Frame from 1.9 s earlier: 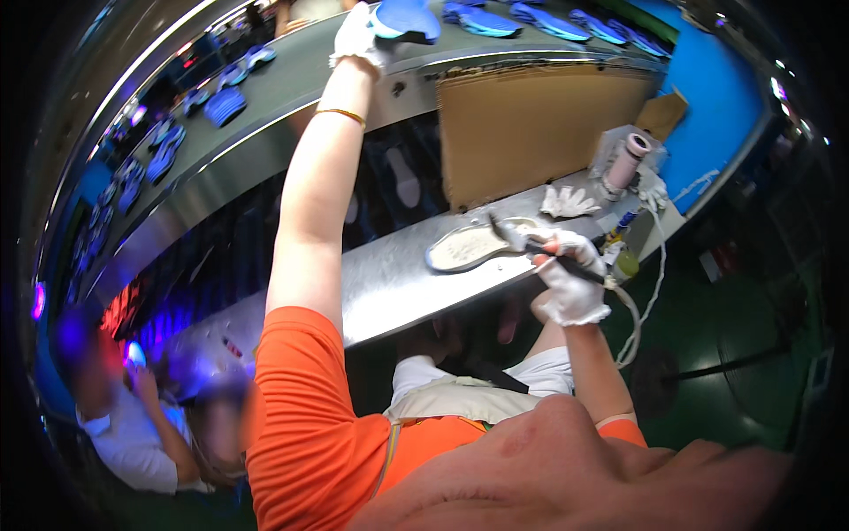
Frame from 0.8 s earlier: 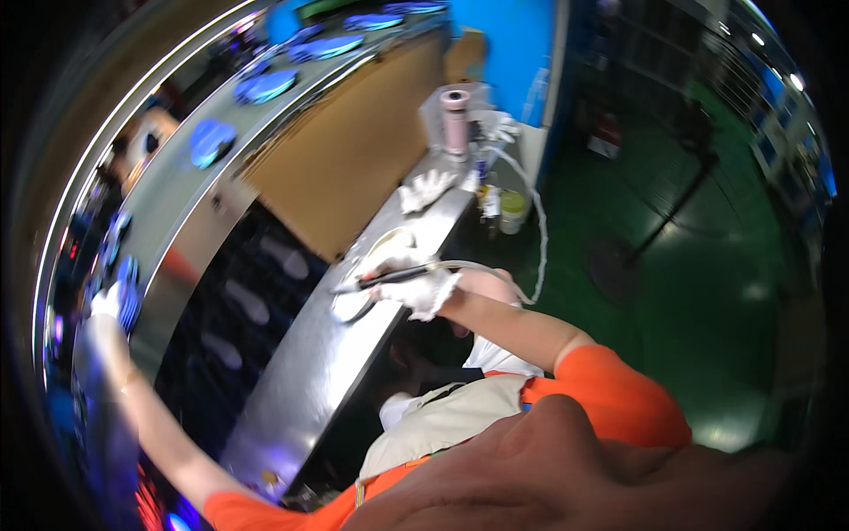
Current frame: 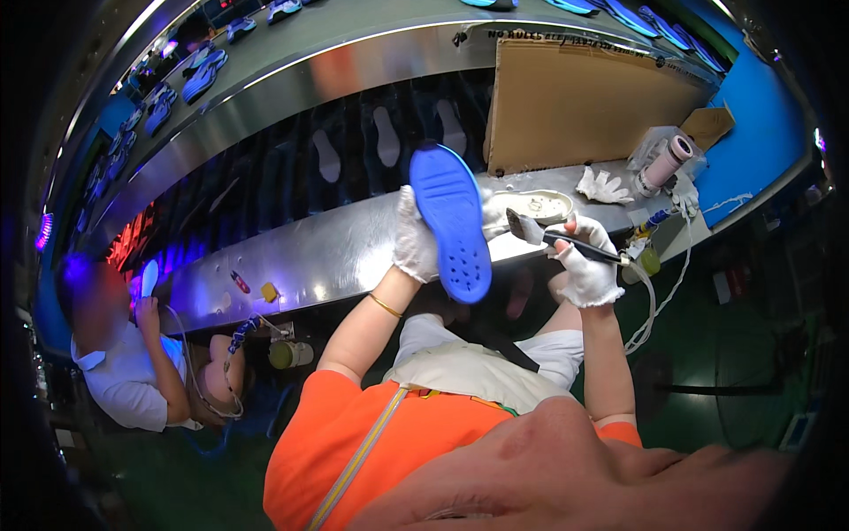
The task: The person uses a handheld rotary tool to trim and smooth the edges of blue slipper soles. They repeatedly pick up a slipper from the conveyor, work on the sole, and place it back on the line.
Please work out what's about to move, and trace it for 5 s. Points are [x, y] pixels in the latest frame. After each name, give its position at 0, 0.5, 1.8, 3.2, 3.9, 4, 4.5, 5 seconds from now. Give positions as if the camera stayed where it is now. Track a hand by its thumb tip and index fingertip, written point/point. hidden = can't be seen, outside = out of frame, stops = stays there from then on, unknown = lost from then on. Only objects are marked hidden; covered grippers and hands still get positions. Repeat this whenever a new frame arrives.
black-handled brush tool with hose: [564, 240] [525, 235] [513, 255] [516, 263] [522, 260] [524, 263] [528, 257] [530, 237]
blue slipper sole: [451, 222] [489, 265] [477, 267] [459, 204] [482, 180] [488, 181] [489, 204] [487, 204]
left hand: [402, 185]/[468, 178] [441, 216]/[496, 214] [438, 219]/[484, 217] [411, 197]/[473, 185] [423, 171]/[498, 163] [435, 168]/[500, 164] [483, 160]/[505, 189] [487, 158]/[505, 186]
right hand: [556, 244]/[565, 229] [518, 240]/[520, 230] [504, 259]/[508, 244] [503, 262]/[507, 256] [508, 269]/[510, 257] [509, 275]/[509, 267] [513, 268]/[510, 259] [522, 250]/[520, 246]

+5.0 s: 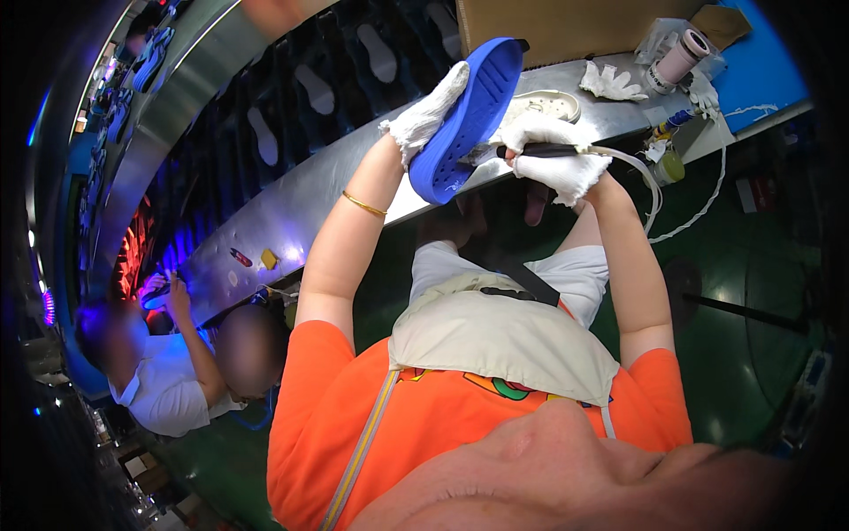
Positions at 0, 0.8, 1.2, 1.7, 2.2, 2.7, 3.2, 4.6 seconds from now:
black-handled brush tool with hose: [528, 151] [542, 135] [522, 165] [513, 185] [540, 161] [513, 198] [523, 180] [536, 182]
blue slipper sole: [467, 119] [480, 167] [470, 150] [449, 136] [464, 122] [455, 97] [459, 94] [510, 131]
left hand: [460, 65]/[491, 92] [449, 137]/[494, 129] [427, 122]/[482, 114] [403, 116]/[457, 102] [404, 127]/[468, 108] [395, 116]/[463, 93] [398, 93]/[468, 83] [488, 91]/[515, 107]
right hand: [519, 167]/[517, 163] [522, 141]/[525, 127] [503, 173]/[509, 156] [492, 195]/[495, 179] [521, 164]/[520, 153] [498, 198]/[499, 188] [509, 189]/[508, 179] [525, 197]/[519, 186]

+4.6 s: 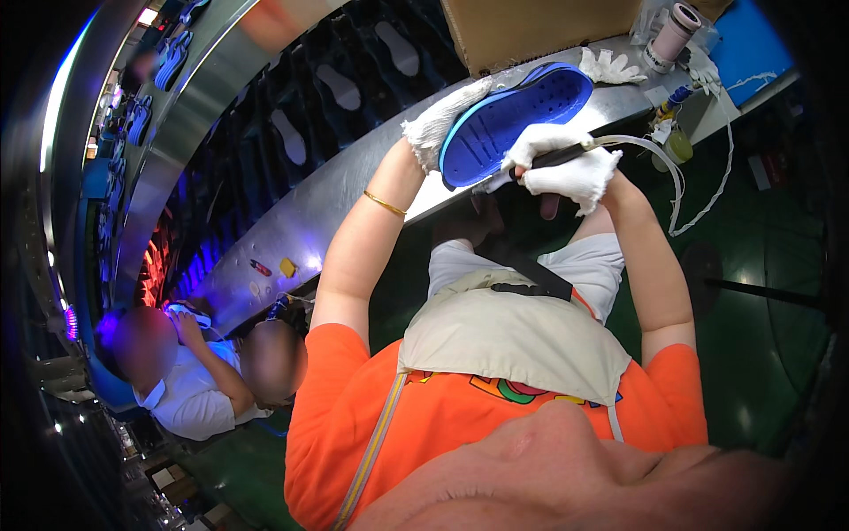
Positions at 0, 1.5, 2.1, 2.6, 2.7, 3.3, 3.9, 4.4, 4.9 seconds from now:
black-handled brush tool with hose: [537, 163] [512, 177] [547, 87] [536, 133] [543, 137] [562, 124] [526, 175] [571, 147] [538, 134]
blue slipper sole: [512, 121] [470, 109] [490, 132] [467, 111] [453, 89] outside hidden hidden hidden
blue slipper sole: hidden [173, 54] [173, 54] [173, 54] [173, 54] [173, 54] [192, 53] [245, 61] [459, 178]
left hand: [483, 82]/[512, 96] [431, 113]/[480, 100] [449, 126]/[496, 114] [419, 101]/[473, 97] [395, 71]/[458, 64] outside [180, 41]/[159, 59] [261, 63]/[266, 48] [394, 140]/[480, 121]
right hand: [527, 179]/[521, 169] [498, 173]/[496, 167] [525, 89]/[525, 83] [526, 129]/[522, 119] [540, 135]/[536, 124] [554, 135]/[558, 121] [515, 182]/[509, 178] [553, 146]/[559, 129] [522, 138]/[526, 123]

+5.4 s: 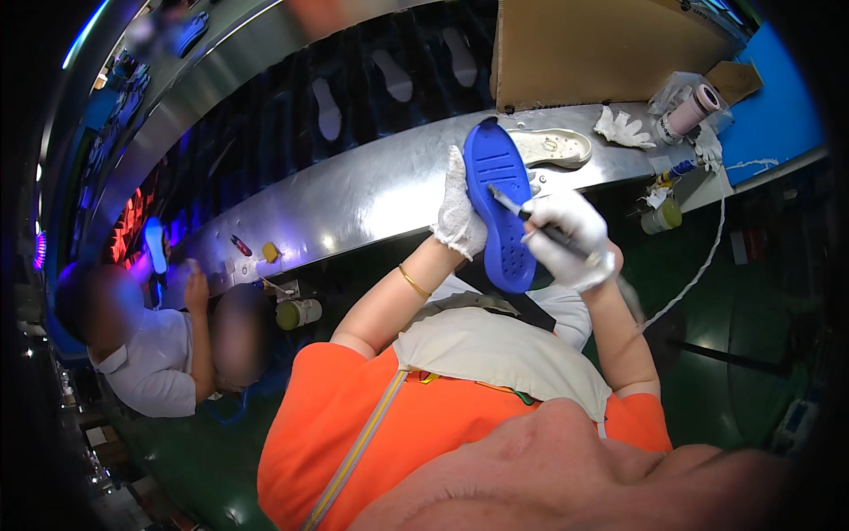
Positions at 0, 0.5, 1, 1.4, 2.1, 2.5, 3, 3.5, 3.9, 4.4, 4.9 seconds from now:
black-handled brush tool with hose: [537, 223] [560, 194] [521, 244] [545, 254] [531, 229] [543, 206] [542, 210] [538, 201] [548, 193] [559, 187] [561, 195]
blue slipper sole: [500, 204] [507, 209] [494, 220] [506, 231] [458, 144] [465, 122] [501, 133] [490, 143] [488, 146] [467, 176] [506, 196]
left hand: [448, 150]/[513, 149] [464, 165]/[505, 156] [453, 160]/[504, 167] [468, 197]/[520, 211] [397, 148]/[495, 120] [391, 130]/[499, 105] [458, 107]/[514, 120] [490, 96]/[511, 129] [486, 95]/[505, 124] [443, 140]/[488, 149] [465, 153]/[513, 155]
right hand: [534, 227]/[540, 219] [537, 195]/[544, 185] [516, 247]/[520, 238] [532, 250]/[538, 243] [517, 227]/[521, 220] [532, 211]/[535, 200] [530, 221]/[530, 213] [530, 215]/[526, 208] [541, 207]/[538, 199] [544, 187]/[548, 175] [538, 198]/[544, 181]

